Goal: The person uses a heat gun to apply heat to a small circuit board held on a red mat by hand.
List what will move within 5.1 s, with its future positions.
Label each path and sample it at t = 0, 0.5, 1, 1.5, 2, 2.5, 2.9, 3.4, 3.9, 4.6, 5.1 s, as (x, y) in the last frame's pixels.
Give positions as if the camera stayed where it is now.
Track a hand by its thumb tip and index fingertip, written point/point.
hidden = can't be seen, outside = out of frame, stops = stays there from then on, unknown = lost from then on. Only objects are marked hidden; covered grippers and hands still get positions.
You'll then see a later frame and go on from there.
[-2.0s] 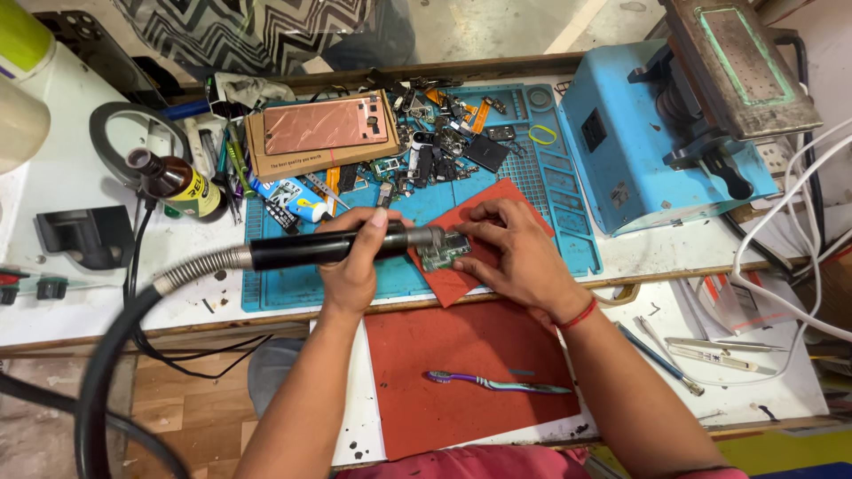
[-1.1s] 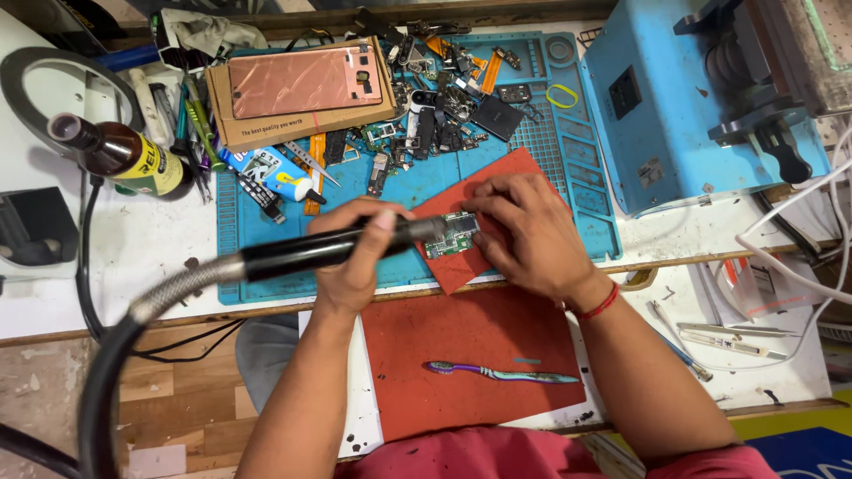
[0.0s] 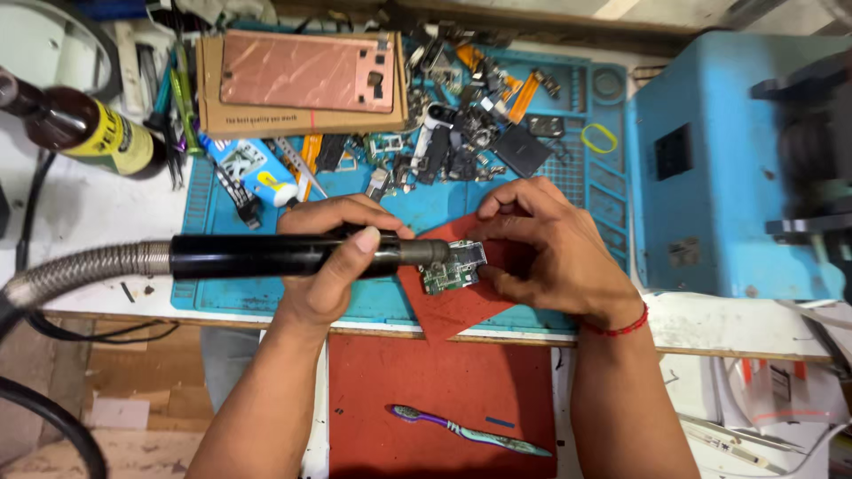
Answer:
black heat gun with hose: (298, 254) (312, 263) (309, 245) (327, 237) (329, 243) (323, 246) (324, 244) (328, 243) (325, 253) (315, 235) (296, 251)
small green circuit board: (453, 266) (449, 254) (444, 240) (449, 237) (450, 239) (446, 240) (450, 230) (449, 233) (447, 234) (446, 233) (444, 227)
left hand: (370, 237)/(392, 228) (388, 243)/(400, 234) (389, 227)/(403, 228) (400, 216)/(410, 221) (403, 229)/(417, 229) (395, 219)/(405, 223) (399, 226)/(414, 223) (404, 223)/(416, 225) (401, 232)/(412, 225) (395, 211)/(407, 214) (385, 230)/(401, 227)
right hand: (494, 278)/(479, 240) (485, 261)/(470, 223) (482, 252)/(471, 214) (492, 244)/(478, 213) (488, 249)/(473, 214) (485, 247)/(474, 214) (486, 243)/(472, 207) stops

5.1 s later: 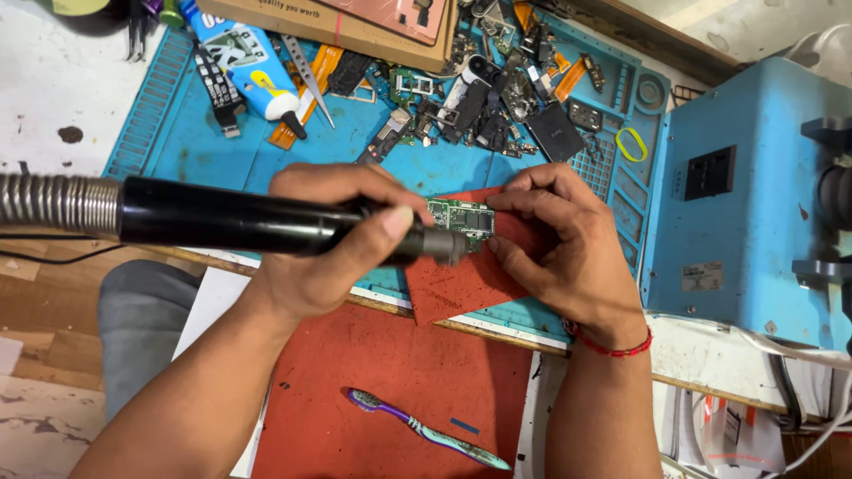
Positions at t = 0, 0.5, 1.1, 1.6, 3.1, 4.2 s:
black heat gun with hose: (280, 225) (279, 216) (279, 211) (276, 214) (280, 216) (296, 248)
small green circuit board: (459, 224) (459, 235) (460, 239) (457, 236) (453, 242) (453, 234)
left hand: (402, 220)/(417, 217) (407, 223)/(419, 221) (385, 188)/(406, 187) (394, 209)/(404, 211) (392, 205)/(401, 208) (404, 228)/(412, 212)

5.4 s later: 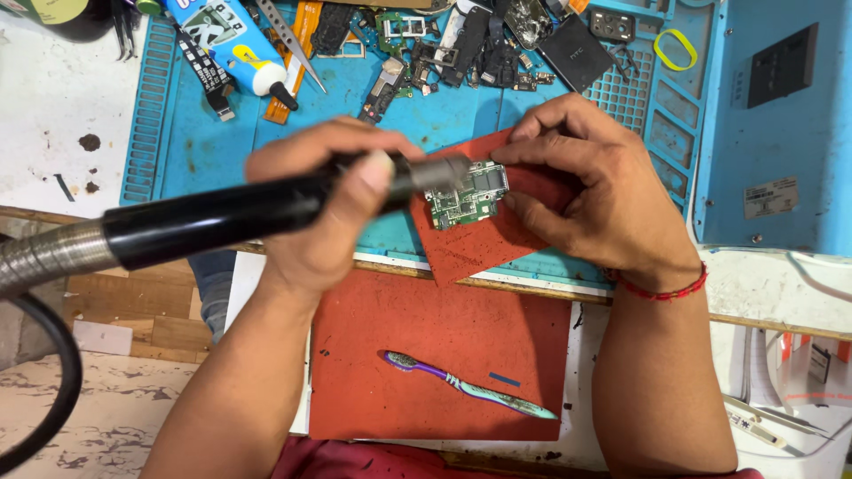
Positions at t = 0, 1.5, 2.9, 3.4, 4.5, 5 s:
small green circuit board: (467, 194) (466, 184) (466, 176) (469, 181) stops

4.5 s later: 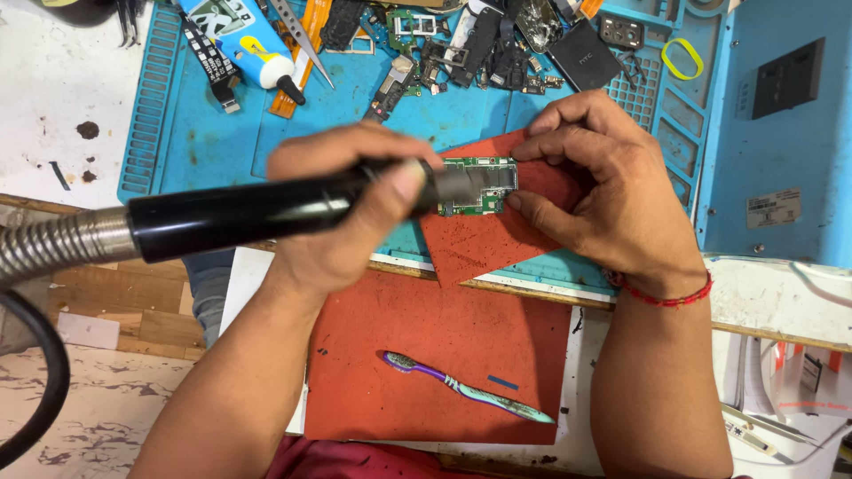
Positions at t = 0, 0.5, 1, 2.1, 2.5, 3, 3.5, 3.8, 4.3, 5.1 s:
black heat gun with hose: (292, 208) (281, 195) (275, 193) (285, 197) (266, 189) (261, 196) (258, 191) (249, 201) (238, 194) (294, 214)
left hand: (410, 170)/(422, 164) (406, 165)/(414, 156) (407, 170)/(413, 159) (401, 175)/(417, 167) (374, 149)/(394, 137) (372, 150)/(389, 139) (376, 143)/(390, 134) (373, 160)/(391, 146) (367, 163)/(386, 150) (409, 178)/(417, 159)
right hand: (520, 202)/(519, 156) (519, 206)/(519, 155) (519, 203)/(518, 156) (517, 204)/(511, 157) (519, 207)/(514, 160) (518, 194)/(520, 149) (507, 213)/(504, 141) (503, 224)/(502, 162) (516, 194)/(510, 150) (520, 203)/(508, 161)

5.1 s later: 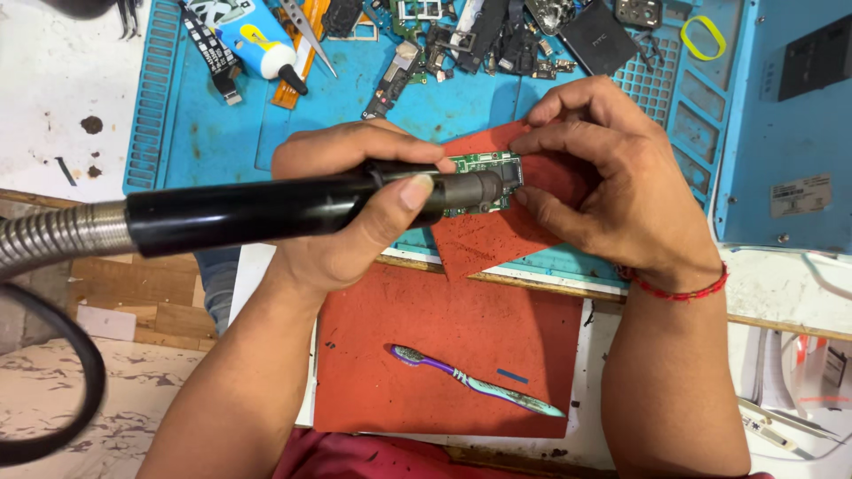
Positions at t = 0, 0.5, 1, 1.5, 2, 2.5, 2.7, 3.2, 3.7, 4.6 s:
black heat gun with hose: (298, 206) (320, 215) (320, 213) (307, 198) (299, 193) (311, 199) (326, 211) (320, 201) (311, 209) (313, 216)
left hand: (416, 169)/(424, 150) (433, 186)/(439, 165) (441, 186)/(439, 160) (424, 163)/(432, 141) (422, 161)/(434, 151) (425, 154)/(431, 132) (449, 188)/(451, 159) (439, 182)/(450, 163) (431, 181)/(435, 162) (439, 196)/(443, 171)
right hand: (530, 195)/(518, 152) (538, 197)/(523, 153) (541, 204)/(527, 153) (537, 203)/(527, 152) (537, 201)/(529, 149) (539, 198)/(529, 148) stops

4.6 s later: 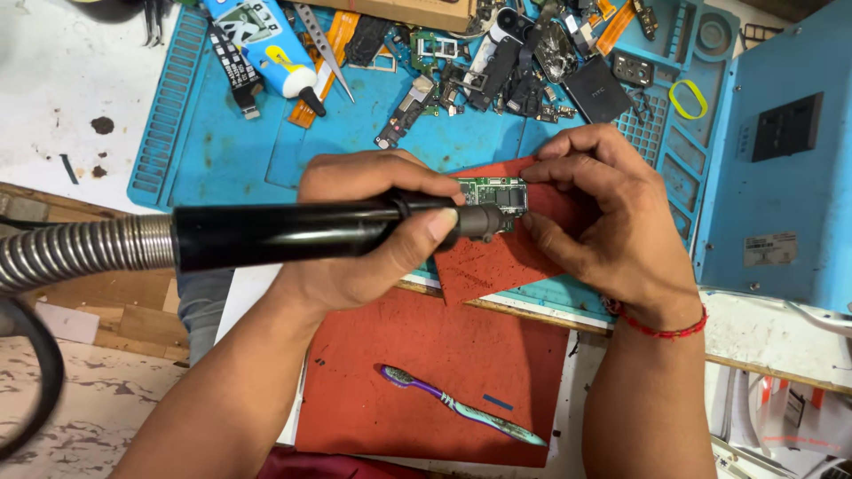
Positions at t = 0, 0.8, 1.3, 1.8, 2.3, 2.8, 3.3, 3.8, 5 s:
black heat gun with hose: (322, 230) (325, 223) (311, 212) (300, 206) (293, 203) (292, 198) (285, 194) (289, 203) (305, 225)
left hand: (444, 221)/(448, 198) (442, 204)/(446, 182) (435, 197)/(441, 183) (435, 184)/(437, 170) (427, 180)/(431, 169) (408, 171)/(426, 165) (401, 160)/(415, 153) (404, 172)/(421, 161) (432, 202)/(433, 179)

